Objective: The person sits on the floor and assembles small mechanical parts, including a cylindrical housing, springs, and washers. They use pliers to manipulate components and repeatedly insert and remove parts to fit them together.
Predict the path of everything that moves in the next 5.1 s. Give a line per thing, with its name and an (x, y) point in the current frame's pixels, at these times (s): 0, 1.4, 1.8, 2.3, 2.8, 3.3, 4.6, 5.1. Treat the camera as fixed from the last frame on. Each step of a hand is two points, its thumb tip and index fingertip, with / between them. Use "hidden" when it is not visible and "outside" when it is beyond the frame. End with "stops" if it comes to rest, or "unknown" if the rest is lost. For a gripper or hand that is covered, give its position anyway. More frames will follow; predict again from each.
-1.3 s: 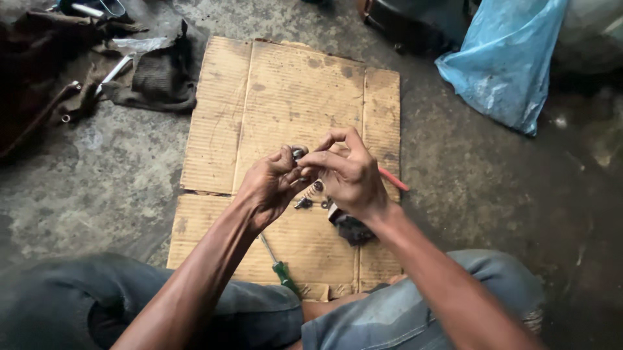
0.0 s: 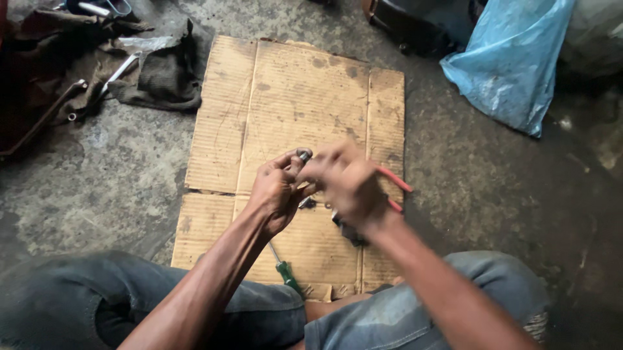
small metal piston: (307, 160) (313, 162) (313, 162) (307, 159) (319, 167) (316, 164) stops
left hand: (304, 160)/(311, 154) (307, 171)/(311, 152) (299, 151)/(313, 148) (311, 166)/(314, 148) (311, 178)/(313, 158) (309, 175)/(312, 151) (303, 156)/(314, 152) (307, 160)/(313, 153)
right hand: (330, 159)/(308, 160) (342, 146)/(323, 147) (344, 146)/(339, 139) (331, 169)/(312, 169) (340, 159)/(321, 156) (331, 166)/(317, 167) (339, 152)/(331, 149) (337, 158)/(315, 156)

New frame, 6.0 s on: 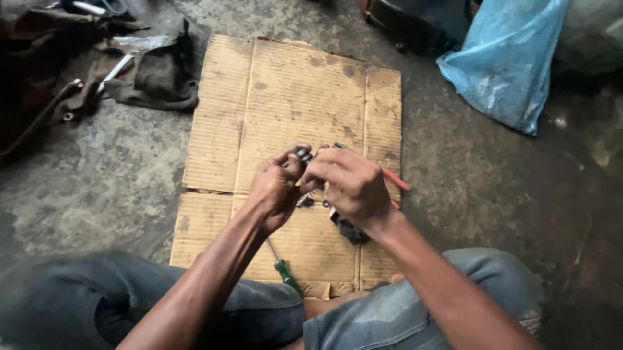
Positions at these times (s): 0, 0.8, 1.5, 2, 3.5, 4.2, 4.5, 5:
left hand: (303, 166)/(308, 146) (301, 156)/(313, 150) (303, 180)/(308, 151) (305, 182)/(316, 147) (305, 169)/(309, 153) (305, 166)/(312, 145) (305, 172)/(309, 156) (306, 165)/(312, 153)
right hand: (338, 169)/(316, 167) (351, 142)/(345, 135) (331, 161)/(310, 165) (334, 156)/(316, 159) (331, 166)/(313, 164) (335, 170)/(313, 169) (335, 160)/(311, 164) (351, 153)/(333, 148)

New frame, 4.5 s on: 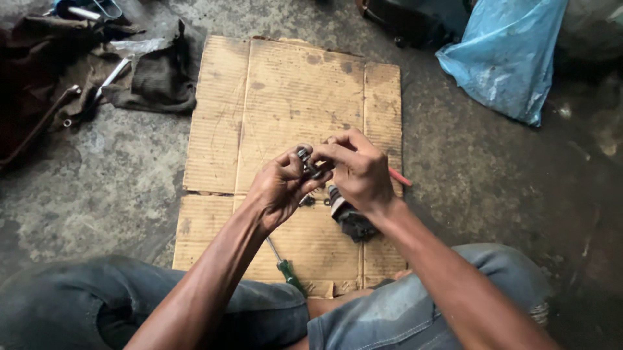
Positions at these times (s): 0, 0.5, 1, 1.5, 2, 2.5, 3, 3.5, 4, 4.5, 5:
left hand: (302, 170)/(306, 154) (304, 163)/(309, 151) (301, 168)/(303, 147) (303, 166)/(308, 149) (301, 173)/(309, 151) (303, 167)/(307, 147) (300, 180)/(305, 152) (298, 164)/(303, 142) (297, 175)/(305, 146) (299, 159)/(300, 138) (320, 184)/(304, 138)
right hand: (331, 158)/(307, 163) (348, 151)/(329, 146) (331, 167)/(305, 173) (333, 160)/(308, 160) (332, 168)/(306, 167) (330, 170)/(307, 165) (330, 167)/(306, 167) (331, 175)/(302, 175) (343, 144)/(327, 147) (341, 147)/(335, 136) (317, 158)/(312, 152)

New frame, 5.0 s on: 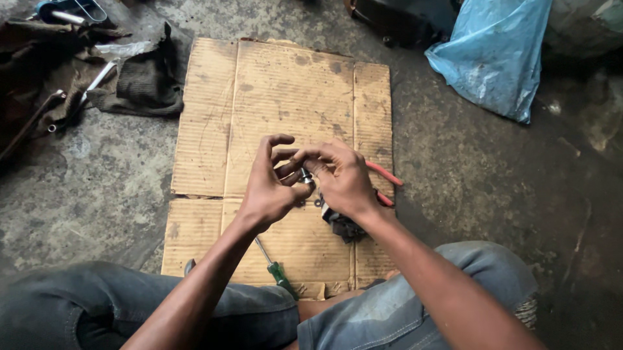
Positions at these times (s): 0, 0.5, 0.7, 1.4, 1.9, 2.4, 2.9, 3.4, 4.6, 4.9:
left hand: (309, 187)/(292, 142) (311, 182)/(280, 152) (309, 182)/(280, 152) (316, 184)/(280, 149) (310, 185)/(275, 134) (318, 184)/(285, 133) (319, 188)/(289, 136) (310, 184)/(285, 141) (316, 179)/(305, 151) (314, 179)/(304, 152)
right hand: (305, 161)/(300, 155) (306, 163)/(294, 162) (313, 164)/(298, 161) (326, 167)/(299, 161) (323, 167)/(300, 168) (324, 170)/(300, 170) (327, 167)/(305, 167) (333, 153)/(325, 146) (316, 158)/(306, 152) (317, 159)/(307, 151)

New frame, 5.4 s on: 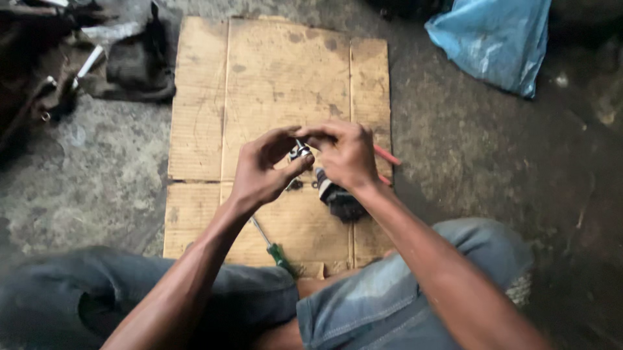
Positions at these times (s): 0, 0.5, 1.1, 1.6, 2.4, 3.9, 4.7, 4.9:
small metal piston: (303, 149) (300, 146) (303, 145) (301, 142) (299, 158) (297, 145) (300, 155) (301, 162)
left hand: (309, 160)/(300, 130) (308, 161)/(299, 128) (306, 160)/(301, 125) (309, 158)/(296, 125) (302, 161)/(291, 127) (301, 162)/(290, 130) (304, 166)/(286, 142) (304, 169)/(289, 146)
right hand: (313, 134)/(299, 129) (311, 136)/(301, 131) (315, 140)/(300, 137) (314, 139)/(296, 136) (319, 148)/(299, 146) (308, 137)/(301, 130) (329, 136)/(308, 128) (311, 156)/(288, 155)

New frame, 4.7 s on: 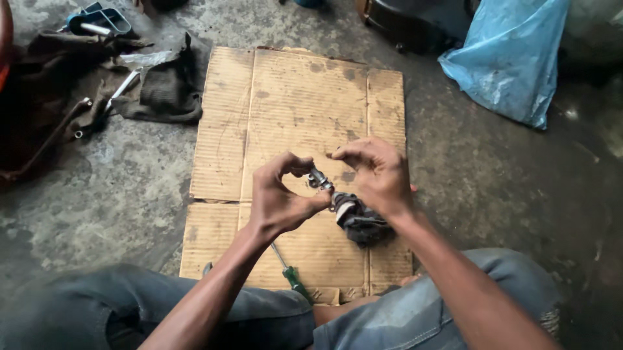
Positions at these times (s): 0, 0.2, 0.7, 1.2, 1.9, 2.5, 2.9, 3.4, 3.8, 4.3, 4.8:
right hand: (350, 162)/(331, 155) (333, 182)/(311, 180) (335, 171)/(313, 170) (330, 182)/(311, 182) (333, 183)/(311, 186) (337, 164)/(325, 161) (321, 178)/(308, 176) (321, 181)/(309, 179) (367, 149)/(349, 147) (333, 161)/(320, 160) (331, 180)/(312, 179)

